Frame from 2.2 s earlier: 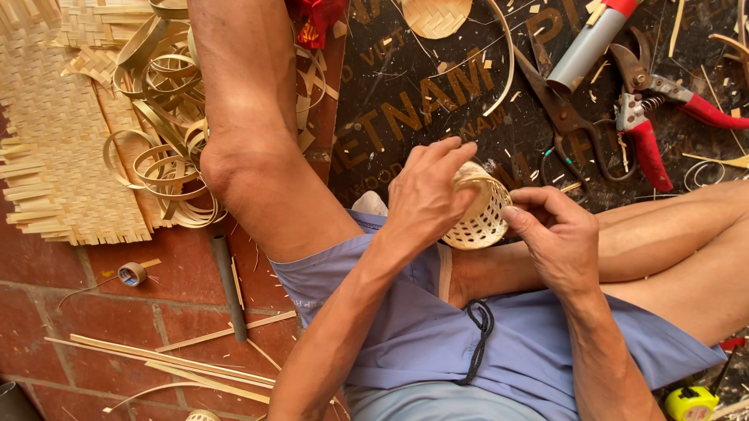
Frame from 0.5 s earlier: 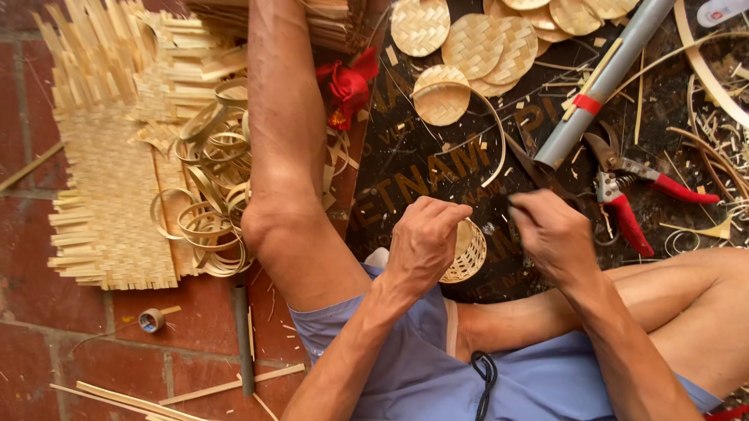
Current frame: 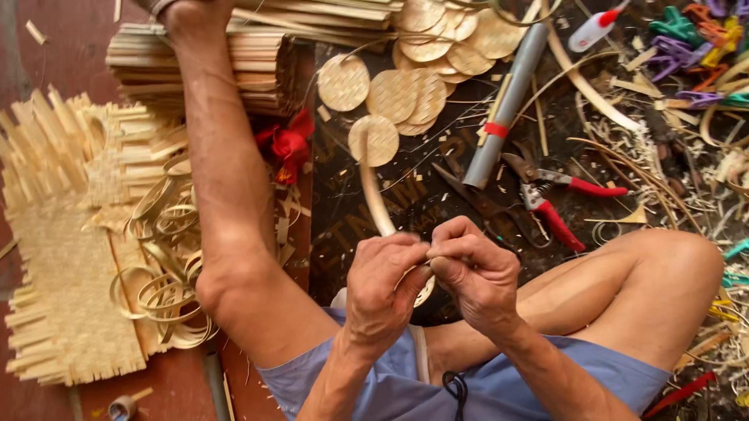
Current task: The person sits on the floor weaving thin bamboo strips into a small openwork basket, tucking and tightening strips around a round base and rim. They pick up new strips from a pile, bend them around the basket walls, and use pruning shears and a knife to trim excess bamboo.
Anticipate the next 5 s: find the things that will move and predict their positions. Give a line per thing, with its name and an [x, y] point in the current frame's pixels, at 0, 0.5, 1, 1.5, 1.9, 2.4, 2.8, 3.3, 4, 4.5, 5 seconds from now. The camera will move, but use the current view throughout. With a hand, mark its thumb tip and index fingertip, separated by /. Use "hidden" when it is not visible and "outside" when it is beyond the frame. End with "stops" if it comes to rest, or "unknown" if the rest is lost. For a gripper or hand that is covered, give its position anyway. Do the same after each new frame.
curved bamboo rim strip: [376, 205] [374, 205] [379, 200] [381, 198] [394, 205] [362, 231] [404, 278] [397, 275] hidden hidden hidden
red-handled pruning shears: [541, 189] [540, 190] [502, 308] [482, 333] [481, 339] [546, 177] stops
left hand: [423, 266]/[418, 245] [392, 244]/[397, 238] [412, 267]/[408, 263] [414, 286]/[409, 279] [412, 295]/[404, 290] [301, 289]/[308, 287] [314, 304]/[331, 304] [390, 370]/[403, 352] [407, 303]/[405, 289] [398, 302]/[402, 296] [392, 306]/[400, 289]
right hand: [440, 262]/[437, 253] [544, 223]/[560, 163] [505, 333]/[507, 271] [486, 348]/[486, 292] [488, 350]/[482, 307] [530, 200]/[563, 173] [536, 270]/[504, 241] [475, 347]/[458, 326] [448, 316]/[426, 295] [443, 313]/[422, 293] [438, 310]/[417, 290]

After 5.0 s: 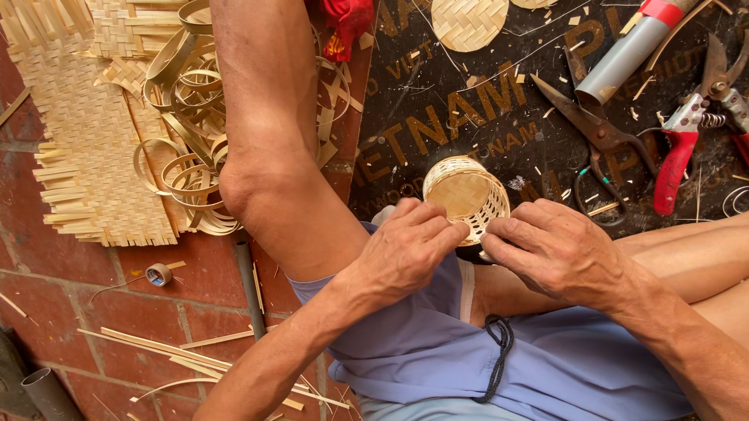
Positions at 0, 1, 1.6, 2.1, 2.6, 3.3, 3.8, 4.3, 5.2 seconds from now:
small openwork bamboo basket: [466, 199] [466, 199] [466, 199] [466, 199] [466, 199] [509, 233] [504, 231] [488, 227] [492, 281]
curved bamboo rim strip: hidden hidden [472, 172] [507, 186] [515, 196] [516, 205] hidden hidden hidden
left hand: [448, 245]/[464, 228] [447, 234]/[449, 208] [447, 192]/[443, 180] [464, 231]/[462, 196] [479, 240]/[479, 207] [489, 232]/[483, 202] [473, 280]/[485, 254] [470, 290]/[467, 279] [464, 347]/[472, 323]
right hand: [506, 262]/[486, 234] [502, 192]/[508, 171] [498, 180]/[499, 176] [464, 218]/[466, 214] [481, 221]/[484, 232] [551, 220]/[546, 211] [542, 240]/[548, 219] [496, 301]/[495, 270] [512, 353]/[496, 318]

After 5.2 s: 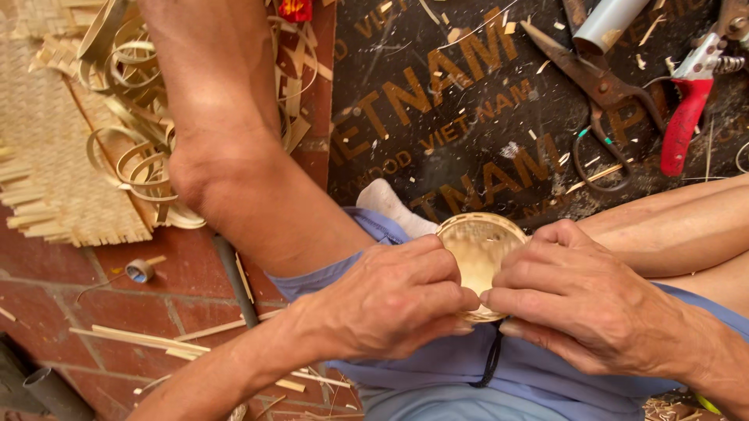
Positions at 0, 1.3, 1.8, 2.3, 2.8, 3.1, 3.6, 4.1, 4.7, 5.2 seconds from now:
small openwork bamboo basket: [481, 260] [469, 398] [470, 397] [474, 399] [466, 405] [462, 404] [460, 408] [454, 405] [449, 400] [453, 390]
left hand: [455, 329]/[462, 304] outside outside outside outside outside outside outside outside outside
right hand: [507, 332]/[489, 297] outside outside outside outside outside outside outside outside outside

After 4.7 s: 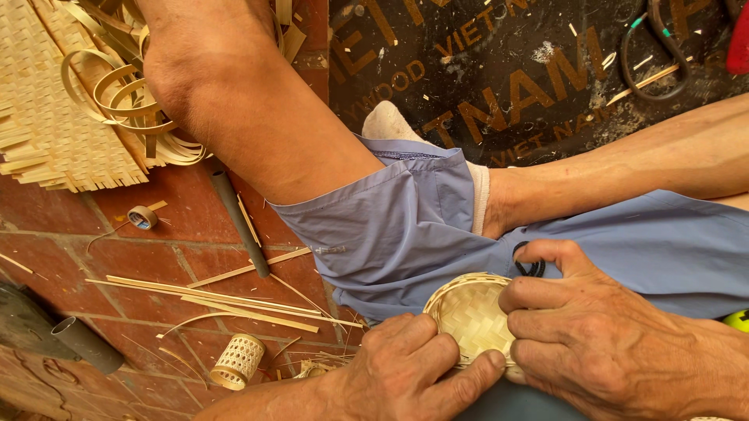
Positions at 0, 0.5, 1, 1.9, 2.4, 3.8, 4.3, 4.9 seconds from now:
small openwork bamboo basket: [475, 318] [483, 307] [494, 306] [474, 201] [486, 190] [530, 110] [594, 123] [580, 165]
left hand: [467, 375]/[495, 360] [477, 370]/[478, 350] [468, 362]/[449, 338] [485, 300]/[493, 275] [461, 177]/[458, 140] [472, 120]/[483, 90] [546, 167]/[567, 103] [572, 219]/[615, 126]
right hand: [523, 383]/[542, 369] [508, 373]/[510, 358] [511, 372]/[534, 366] [530, 220]/[542, 150] [516, 167]/[505, 132] [578, 90]/[578, 66] [552, 178]/[562, 155] [567, 207]/[550, 160]

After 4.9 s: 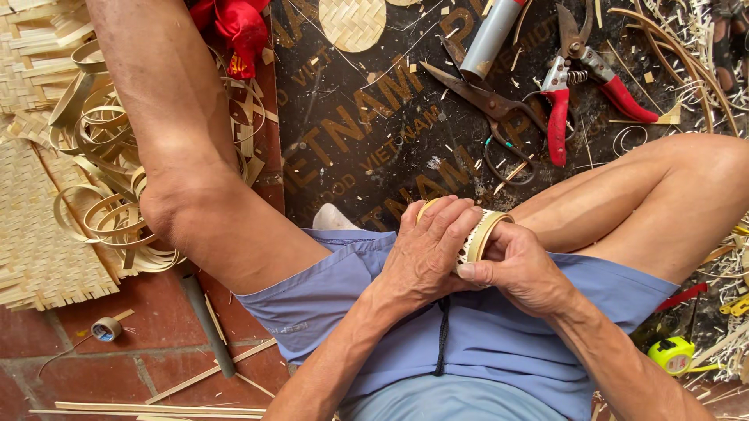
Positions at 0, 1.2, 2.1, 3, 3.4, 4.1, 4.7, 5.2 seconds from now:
small openwork bamboo basket: [470, 237] [475, 266] [454, 261] [464, 285] [472, 314] [463, 308] [418, 208] [422, 209]
left hand: [478, 278]/[477, 211] [478, 306]/[453, 221] [453, 291]/[438, 239] [464, 330]/[432, 247] [448, 372]/[446, 263] [434, 357]/[450, 256] [391, 213]/[389, 195] [394, 214]/[393, 201]
right hand: [468, 269]/[454, 236] [503, 297]/[508, 268] [481, 295]/[487, 274] [485, 324]/[492, 302] [484, 291]/[491, 258] [478, 277]/[478, 259] [449, 186]/[445, 172] [462, 210]/[462, 205]

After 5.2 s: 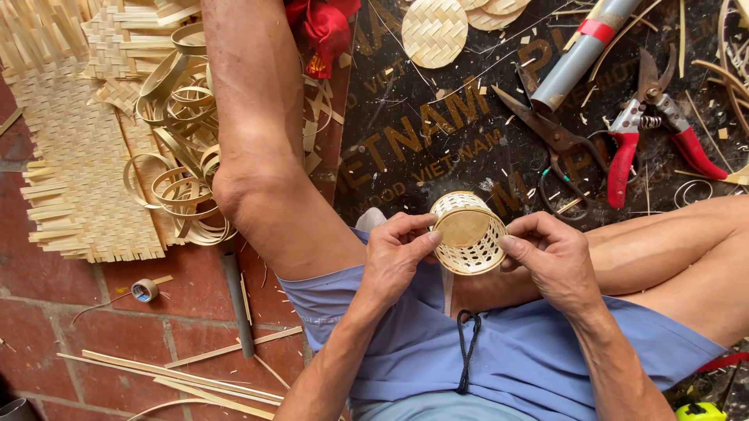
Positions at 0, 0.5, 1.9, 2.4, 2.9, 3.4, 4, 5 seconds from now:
small openwork bamboo basket: [469, 234] [471, 215] [448, 210] stops
straight thin bamboo strip: [213, 398] [213, 398] [213, 398] [184, 385] hidden hidden hidden [519, 335]
left hand: [438, 234]/[439, 220] [444, 236]/[438, 208] [385, 235]/[380, 213] [231, 360]/[233, 364] [197, 362]/[195, 364] outside outside [450, 332]/[466, 310]
right hand: [507, 240]/[507, 236] [507, 239]/[515, 213] [502, 173]/[510, 159] unknown

